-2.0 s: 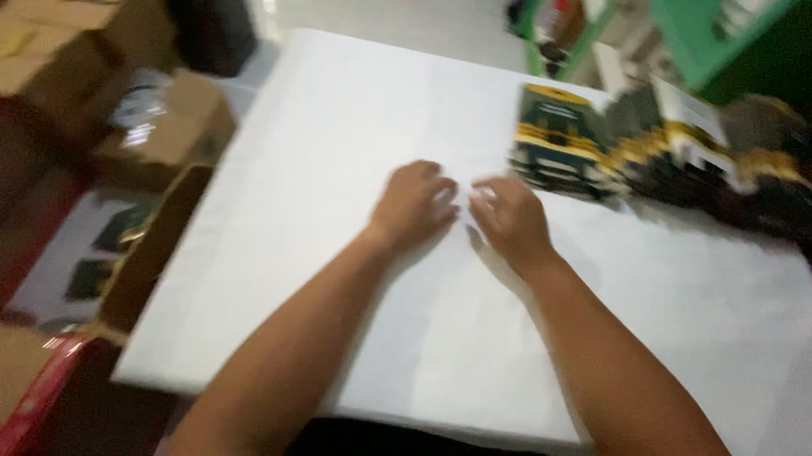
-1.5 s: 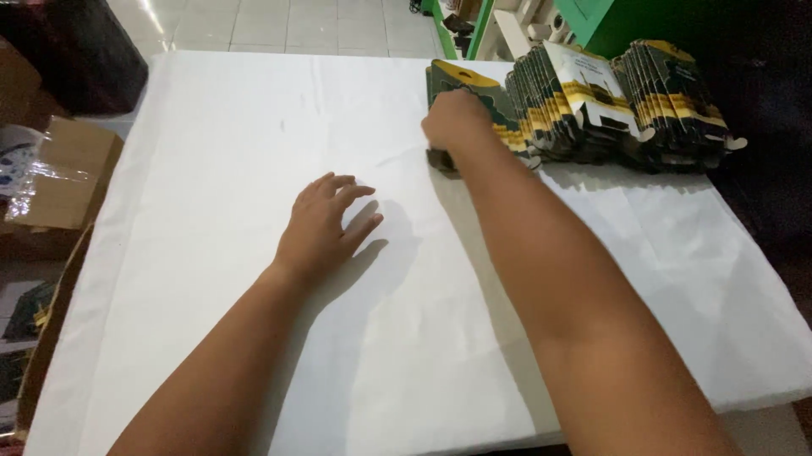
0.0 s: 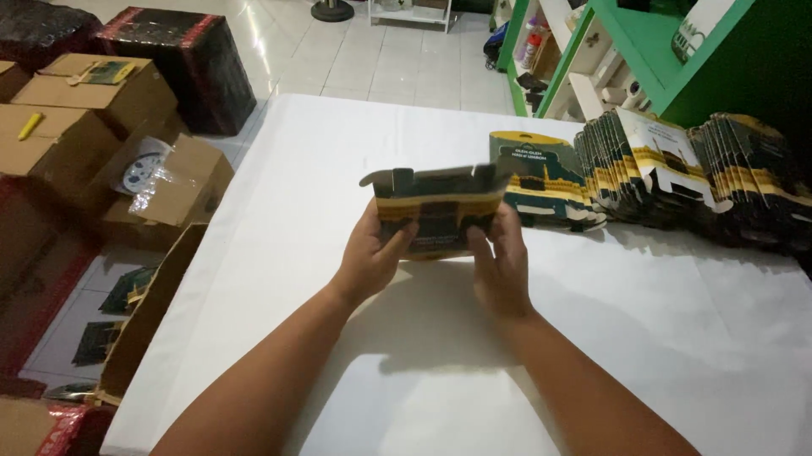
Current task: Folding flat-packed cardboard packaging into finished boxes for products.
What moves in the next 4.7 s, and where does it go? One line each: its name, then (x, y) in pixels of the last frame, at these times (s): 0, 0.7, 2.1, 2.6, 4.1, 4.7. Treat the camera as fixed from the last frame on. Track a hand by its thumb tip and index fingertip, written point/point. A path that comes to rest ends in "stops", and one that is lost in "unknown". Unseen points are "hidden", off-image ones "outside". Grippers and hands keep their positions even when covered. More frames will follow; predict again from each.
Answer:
green and yellow packaging box: (438, 212) (437, 217) (439, 240) (444, 219) (456, 222) (469, 220)
left hand: (416, 226)/(416, 204) (448, 273)/(405, 174) (402, 215)/(417, 205) (456, 269)/(474, 249) (452, 272)/(456, 248) (444, 257)/(442, 218)
right hand: (473, 231)/(475, 205) (445, 244)/(463, 181) (479, 264)/(472, 222) (440, 273)/(482, 241) (451, 257)/(459, 252) (490, 225)/(493, 214)

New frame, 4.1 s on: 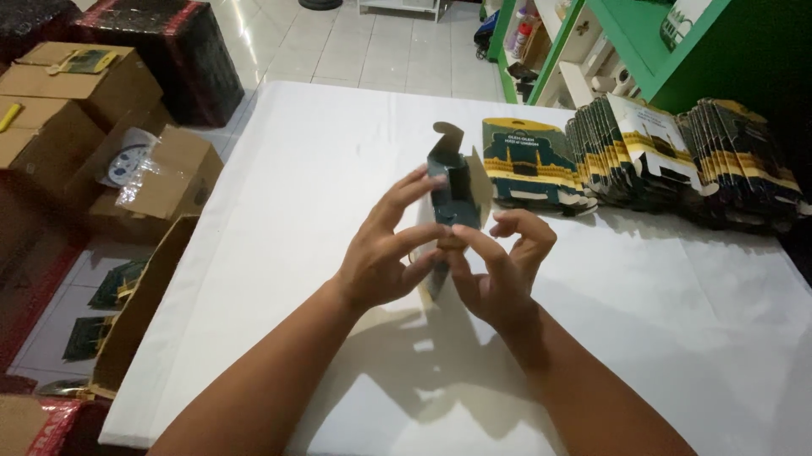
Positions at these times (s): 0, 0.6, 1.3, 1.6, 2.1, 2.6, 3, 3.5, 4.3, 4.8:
green and yellow packaging box: (454, 203) (467, 201) (451, 203) (436, 196) (433, 195) (443, 192) (463, 222) (452, 221) (452, 221) (439, 215)
left hand: (450, 254)/(454, 230) (441, 241)/(439, 201) (436, 252)/(453, 215) (442, 246)/(437, 227) (443, 243)/(436, 230) (421, 218)/(416, 198) (430, 228)/(437, 215) (441, 243)/(413, 226) (438, 242)/(417, 230) (441, 232)/(443, 214)
right hand: (448, 240)/(456, 235) (487, 208)/(490, 196) (444, 258)/(452, 256) (458, 244)/(461, 247) (448, 244)/(449, 235) (460, 268)/(469, 218) (452, 230)/(468, 224) (458, 221)/(462, 226) (461, 234)/(464, 224) (454, 229)/(460, 210)

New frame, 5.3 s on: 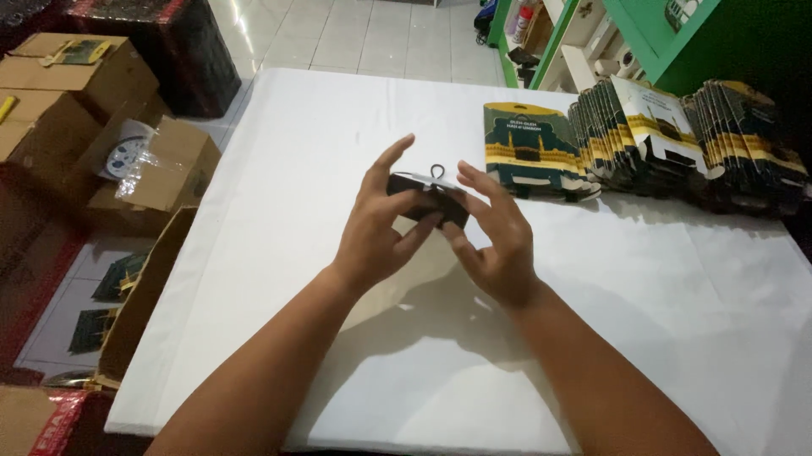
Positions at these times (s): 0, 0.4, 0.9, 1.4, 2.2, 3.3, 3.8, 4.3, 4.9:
green and yellow packaging box: (429, 200) (419, 190) (442, 171) (432, 176) (440, 191) (461, 210) (453, 207) (447, 197) (446, 197)
left hand: (436, 217)/(434, 207) (428, 200)/(421, 197) (411, 186)/(407, 163) (394, 179)/(391, 140) (439, 259)/(409, 147) (454, 266)/(455, 219) (448, 259)/(438, 213) (457, 245)/(434, 198) (453, 244)/(435, 195)
right hand: (443, 222)/(449, 191) (449, 219)/(450, 197) (478, 197)/(486, 173) (465, 208)/(488, 171) (433, 237)/(455, 199) (456, 231)/(481, 170) (460, 224)/(475, 161) (453, 231)/(478, 162) (446, 244)/(477, 165)

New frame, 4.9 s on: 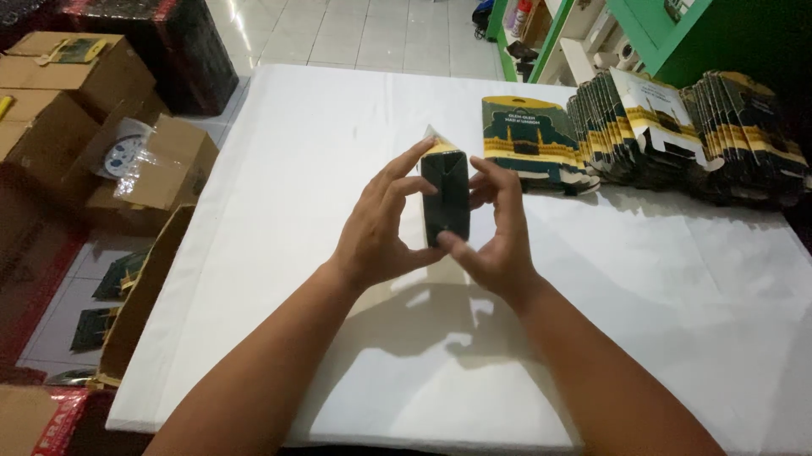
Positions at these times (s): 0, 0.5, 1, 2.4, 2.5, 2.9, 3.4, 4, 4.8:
green and yellow packaging box: (444, 193) (439, 204) (450, 213) (434, 186) (429, 182) (432, 194) (432, 194) (427, 201) (428, 203)
left hand: (452, 239)/(433, 191) (444, 222)/(414, 149) (457, 248)/(437, 194) (452, 240)/(393, 129) (451, 253)/(383, 129) (439, 236)/(395, 135) (448, 239)/(398, 135) (393, 185)/(406, 151) (392, 186)/(403, 156)
right hand: (444, 239)/(475, 159) (453, 232)/(479, 174) (455, 239)/(474, 195) (471, 194)/(488, 159) (485, 193)/(464, 175) (509, 181)/(496, 180) (480, 231)/(477, 195) (458, 207)/(461, 174) (459, 205)/(469, 178)

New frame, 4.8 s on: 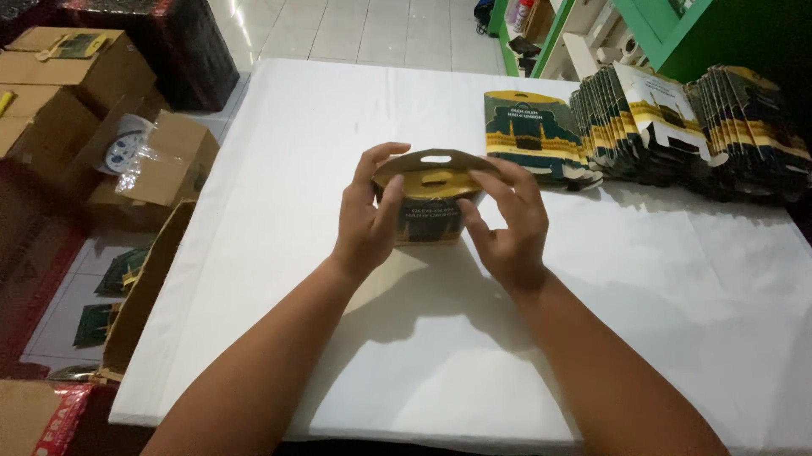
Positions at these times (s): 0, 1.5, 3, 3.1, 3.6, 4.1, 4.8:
green and yellow packaging box: (431, 198) (435, 208) (423, 188) (408, 202) (84, 224) hidden hidden
left hand: (395, 180)/(406, 150) (429, 188)/(408, 195) (412, 225)/(369, 165) (388, 248)/(367, 190) (68, 241)/(41, 230) (236, 189)/(223, 164) (435, 226)/(440, 206)
right hand: (462, 200)/(472, 173) (451, 208)/(468, 189) (439, 226)/(435, 206) (423, 249)/(423, 247) (434, 241)/(427, 224) (416, 247)/(412, 226) (476, 150)/(514, 121)

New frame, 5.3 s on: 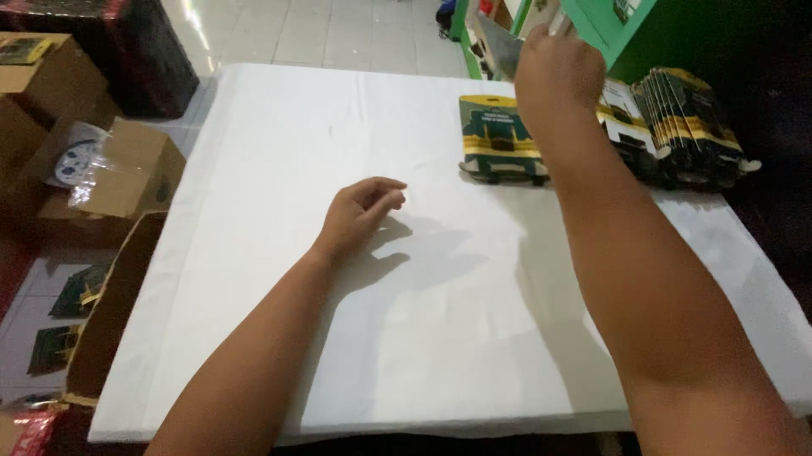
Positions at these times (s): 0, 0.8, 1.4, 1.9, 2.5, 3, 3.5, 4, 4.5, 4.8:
green and yellow packaging box: (510, 48) (418, 157) (392, 163) (433, 182) (425, 200) (411, 189) (430, 191) (426, 188) (428, 184) (410, 185)
left hand: (400, 197)/(406, 192) (391, 182)/(393, 167) (419, 212)/(365, 134) (440, 241)/(392, 144) (396, 196)/(405, 185) (410, 199)/(430, 182) (438, 231)/(448, 204) (428, 225)/(432, 202) (428, 226)/(433, 202) (381, 193)/(359, 128)
right hand: (536, 65)/(548, 20) (462, 184)/(439, 155) (426, 223)/(408, 159) (442, 203)/(455, 169) (462, 201)/(455, 182) (429, 219)/(448, 200) (432, 231)/(462, 190) (426, 227)/(441, 198) (417, 237)/(436, 202) (428, 226)/(455, 204)

